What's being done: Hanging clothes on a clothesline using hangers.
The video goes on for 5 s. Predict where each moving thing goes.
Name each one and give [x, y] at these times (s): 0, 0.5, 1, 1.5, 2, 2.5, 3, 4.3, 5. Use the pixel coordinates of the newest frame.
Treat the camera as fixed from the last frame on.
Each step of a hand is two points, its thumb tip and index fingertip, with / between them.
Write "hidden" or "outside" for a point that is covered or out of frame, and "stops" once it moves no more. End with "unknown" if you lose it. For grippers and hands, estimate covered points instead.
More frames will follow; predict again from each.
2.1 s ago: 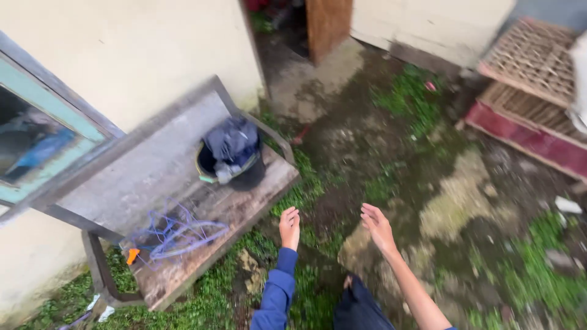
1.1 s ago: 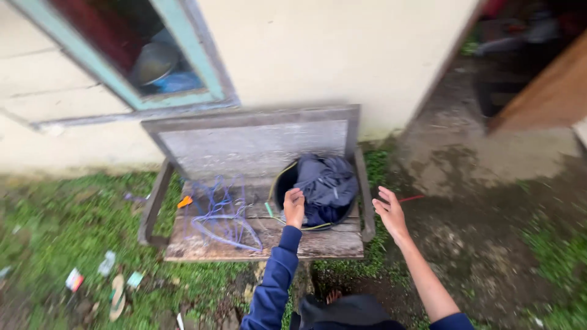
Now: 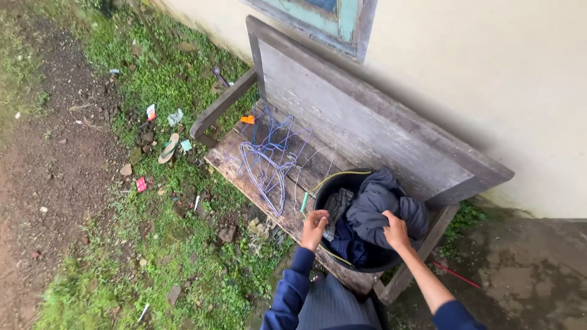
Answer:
dark gray long-sleeved dress: [385, 206] [360, 184] [386, 196] [357, 205] [371, 188] [402, 239] [378, 242] [330, 226] [329, 236]
left hand: [326, 215]/[326, 209] [352, 210]/[342, 179] [320, 161]/[317, 153] [319, 127]/[326, 128] [342, 109]/[350, 115] [371, 155]/[362, 142] [357, 209]/[357, 156] [281, 247]/[274, 234] [326, 223]/[310, 199]
right hand: [382, 224]/[382, 212] [392, 169]/[393, 146] [464, 118]/[464, 108] [419, 158]/[426, 147] [378, 223]/[384, 193] [438, 169]/[437, 153] [453, 125]/[431, 125] [375, 199]/[383, 187] [371, 196]/[377, 202]

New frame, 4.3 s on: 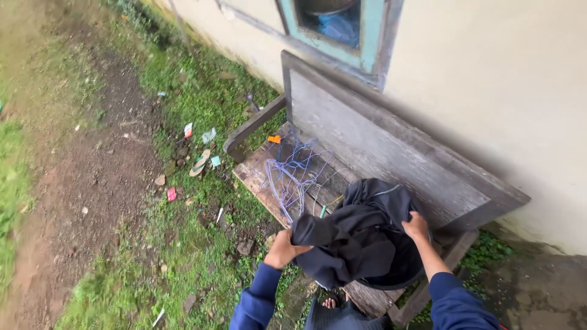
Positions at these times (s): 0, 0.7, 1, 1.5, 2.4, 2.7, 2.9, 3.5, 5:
dark gray long-sleeved dress: [360, 234] [363, 235] [351, 242] [354, 244] [350, 249] [349, 241] [351, 240] [351, 238] [314, 232]
left hand: [311, 247]/[305, 236] [357, 229]/[343, 205] [384, 222]/[374, 198] [366, 207]/[368, 191] [375, 231]/[372, 213] [378, 233]/[368, 232] [346, 226]/[341, 213] [320, 236]/[312, 235] [314, 254]/[313, 253]
right hand: [401, 219]/[411, 209] [401, 209]/[406, 216] [376, 204]/[379, 212] [387, 221]/[389, 199] [387, 213]/[391, 206] [385, 206]/[384, 201] [401, 197]/[402, 187] [346, 197]/[343, 184] [291, 169]/[288, 177]

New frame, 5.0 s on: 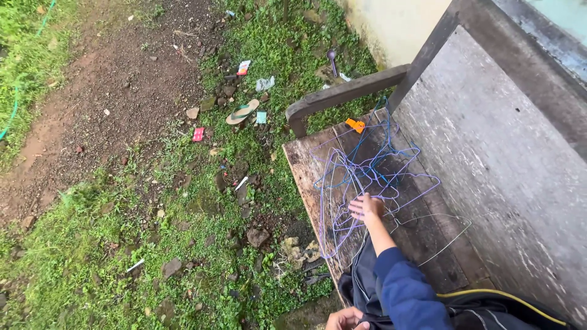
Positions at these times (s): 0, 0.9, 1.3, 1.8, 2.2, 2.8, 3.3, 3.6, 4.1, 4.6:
dark gray long-sleeved dress: [376, 293] [402, 309] outside outside outside outside outside outside outside outside
purple wire hanger: [378, 204] [376, 215] [485, 254] outside outside outside outside [477, 298] outside outside
left hand: [368, 323]/[367, 320] outside/[378, 327] [378, 299]/[372, 298] [409, 253]/[403, 251] outside/[488, 318] outside outside outside [469, 323]/[480, 309] outside
right hand: [366, 193]/[357, 200] [353, 202]/[345, 208] [490, 216]/[462, 228] outside outside outside outside/[460, 326] outside outside outside

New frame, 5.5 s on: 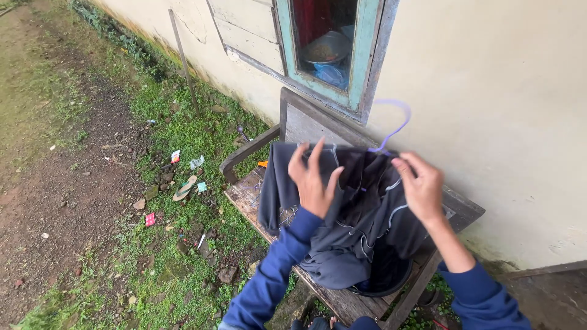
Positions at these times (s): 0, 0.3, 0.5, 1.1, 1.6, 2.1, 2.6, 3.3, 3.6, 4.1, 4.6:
dark gray long-sleeved dress: [347, 215] [358, 200] [362, 193] [357, 224] [346, 255] [339, 263] [341, 262] [339, 261] [339, 260] [343, 259] [346, 258]
purple wire hanger: [376, 163] [395, 150] [408, 143] [423, 186] [385, 236] hidden hidden hidden hidden hidden hidden
left hand: [344, 171]/[329, 143] [339, 219]/[330, 204] [350, 229]/[346, 217] [303, 198]/[302, 196] [334, 218]/[332, 215] [339, 227]/[338, 224] [338, 228]/[334, 224] [338, 237]/[333, 231] [336, 241]/[332, 234] [334, 246]/[330, 239] [333, 258]/[331, 250]
right hand: [393, 162]/[394, 159] [416, 148]/[414, 150] [429, 143]/[425, 146] [431, 194]/[429, 191] [391, 229]/[394, 231] [347, 226]/[343, 225] [347, 229]/[340, 232] [342, 238]/[342, 239] [344, 238]/[345, 238] [361, 236]/[364, 235] [366, 237]/[369, 237]

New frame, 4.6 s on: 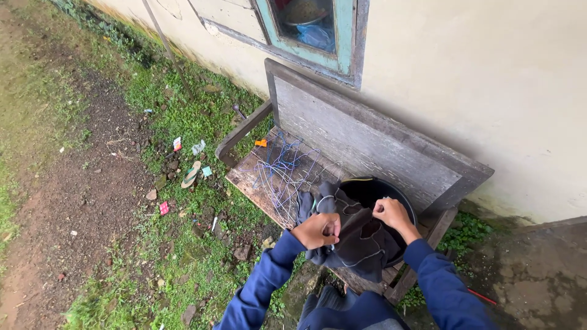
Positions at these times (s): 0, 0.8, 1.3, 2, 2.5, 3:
dark gray long-sleeved dress: [353, 238] [346, 239] [351, 242] [370, 207] [376, 201] [358, 200]
purple wire hanger: hidden [378, 225] [375, 214] [383, 145] [409, 132] [373, 123]
left hand: [338, 242]/[335, 235] [327, 245]/[324, 235] [336, 227]/[328, 216] [335, 144]/[333, 135] [316, 130]/[315, 126] [312, 122]/[311, 116]
right hand: [374, 212]/[376, 212] [379, 226]/[384, 229] [379, 202]/[379, 205] [404, 116]/[395, 123] [444, 83]/[431, 102] [401, 79]/[384, 88]

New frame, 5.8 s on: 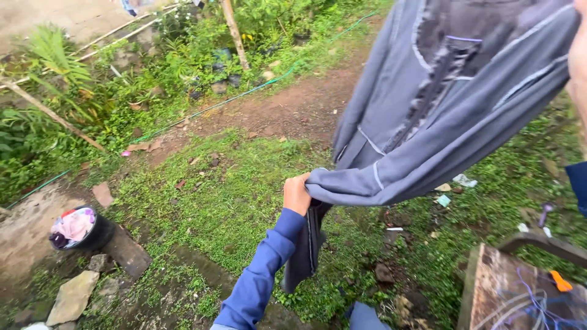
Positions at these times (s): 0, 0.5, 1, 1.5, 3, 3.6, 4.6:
dark gray long-sleeved dress: [431, 128] [436, 67] [431, 34] [412, 12] outside outside outside
purple wire hanger: [486, 18] outside outside outside outside outside outside
left hand: [312, 183]/[315, 176] [327, 131]/[324, 118] [344, 74]/[342, 68] [350, 25]/[347, 22] outside outside outside

